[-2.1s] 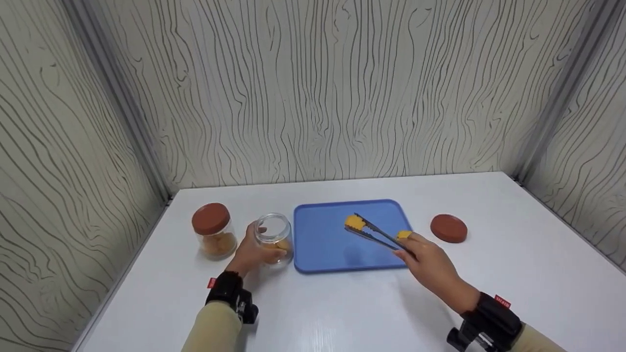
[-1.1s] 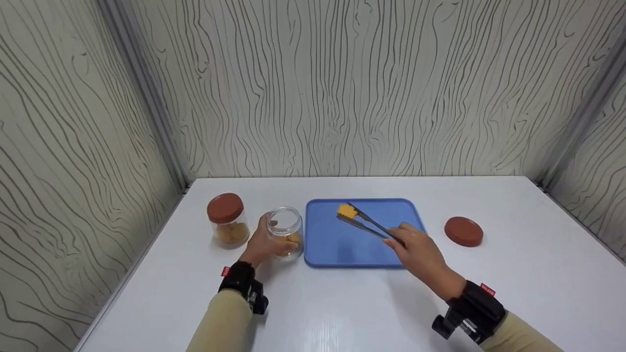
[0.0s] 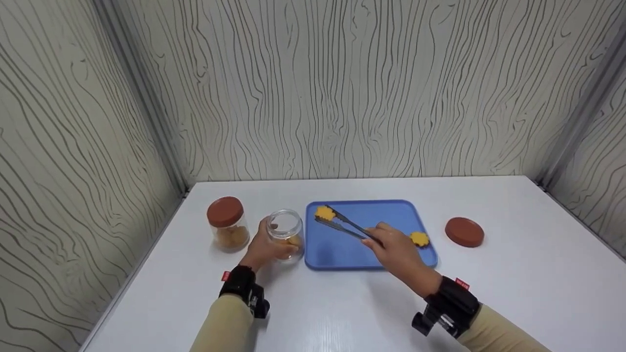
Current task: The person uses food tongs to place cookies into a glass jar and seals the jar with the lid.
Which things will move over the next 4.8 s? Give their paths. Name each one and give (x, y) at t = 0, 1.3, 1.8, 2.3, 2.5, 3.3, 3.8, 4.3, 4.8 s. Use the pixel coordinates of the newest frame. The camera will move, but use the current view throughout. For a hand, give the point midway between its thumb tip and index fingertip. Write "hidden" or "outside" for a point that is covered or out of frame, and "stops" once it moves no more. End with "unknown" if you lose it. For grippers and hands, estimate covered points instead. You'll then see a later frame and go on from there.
metal food tongs: (352, 229) (329, 228) (321, 230) (317, 229) (314, 229) (327, 227) (358, 224) (386, 231) (411, 236)
yellow flower-shaped cookie: (325, 213) (301, 214) (293, 215) (289, 215) (286, 214) hidden hidden hidden hidden
right hand: (369, 246) (347, 246) (338, 248) (333, 246) (329, 245) (342, 245) (372, 244) (400, 250) (427, 257)

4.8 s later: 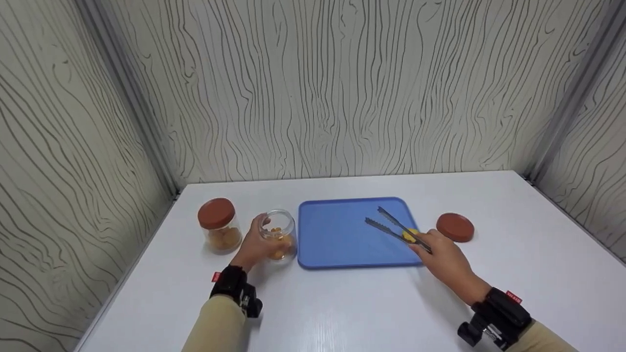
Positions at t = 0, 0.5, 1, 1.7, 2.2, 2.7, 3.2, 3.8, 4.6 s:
metal food tongs: (403, 233) (414, 234) (428, 239) (435, 247) (437, 246) (438, 244) (425, 240) (414, 237) (397, 232)
yellow flower-shaped cookie: (411, 236) (411, 236) (411, 236) (411, 235) (410, 233) (410, 228) (396, 223) (384, 220) (367, 215)
right hand: (419, 253) (431, 255) (445, 260) (451, 268) (452, 268) (453, 263) (441, 259) (430, 256) (413, 251)

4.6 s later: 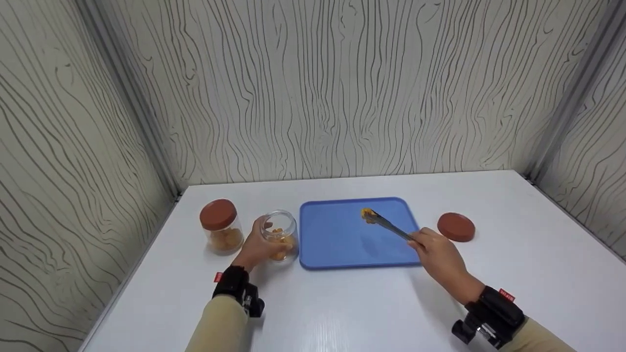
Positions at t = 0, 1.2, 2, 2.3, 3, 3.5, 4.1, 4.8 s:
metal food tongs: (398, 232) (380, 228) (371, 224) (366, 224) (355, 223) (348, 223) (335, 222) (321, 222)
yellow flower-shaped cookie: (368, 215) (350, 213) (340, 209) (335, 209) (325, 208) (316, 208) (305, 208) (290, 210)
right hand: (414, 251) (397, 247) (387, 242) (383, 241) (372, 240) (363, 239) (352, 238) (338, 239)

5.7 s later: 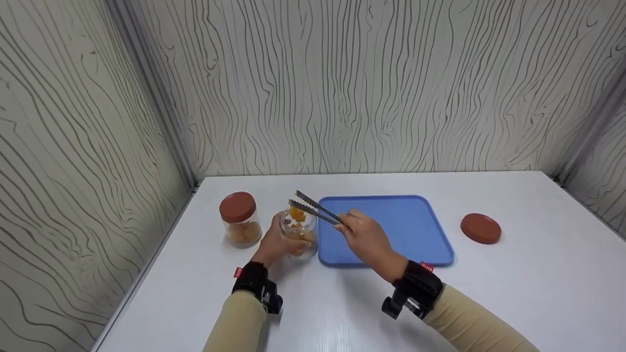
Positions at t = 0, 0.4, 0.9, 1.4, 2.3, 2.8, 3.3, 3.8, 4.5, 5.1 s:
metal food tongs: (326, 214) (339, 213) (359, 210) (375, 212) (409, 218) (422, 219) (436, 222) (445, 227) (454, 234) (458, 235)
right hand: (343, 232) (358, 233) (377, 230) (393, 232) (427, 238) (441, 239) (454, 244) (465, 247) (473, 253) (477, 255)

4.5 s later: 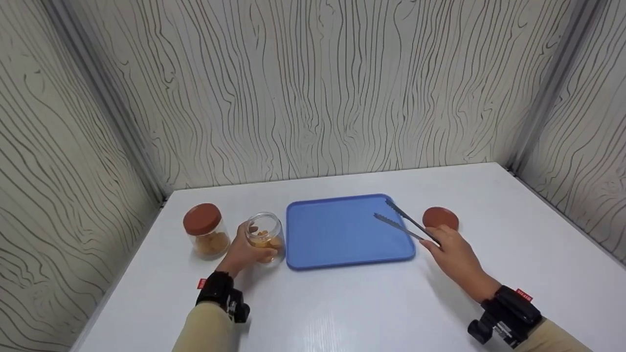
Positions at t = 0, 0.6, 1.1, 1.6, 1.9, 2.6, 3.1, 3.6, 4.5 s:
metal food tongs: (413, 228) (416, 229) (419, 233) (420, 237) (418, 240) (417, 244) (417, 248) (418, 249) (421, 253)
right hand: (430, 245) (434, 246) (437, 251) (437, 256) (436, 260) (433, 264) (433, 268) (435, 269) (439, 253)

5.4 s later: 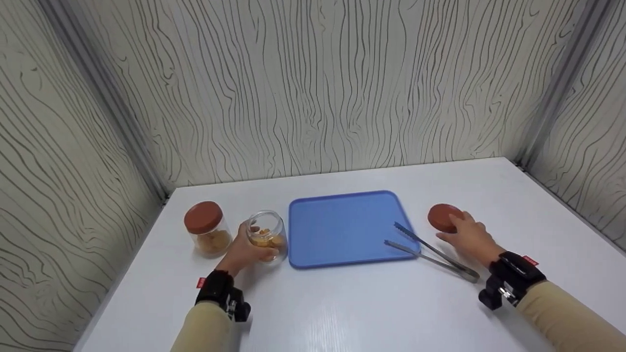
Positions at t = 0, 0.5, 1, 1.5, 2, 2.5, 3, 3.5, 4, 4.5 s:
red-brown jar lid: (446, 218) (446, 218) (444, 216) (444, 215) (451, 214) (436, 211) (413, 207) (395, 207) (376, 210) (356, 212)
right hand: (449, 233) (447, 227) (443, 227) (447, 224) (454, 220) (438, 219) (416, 216) (398, 216) (380, 219) (360, 222)

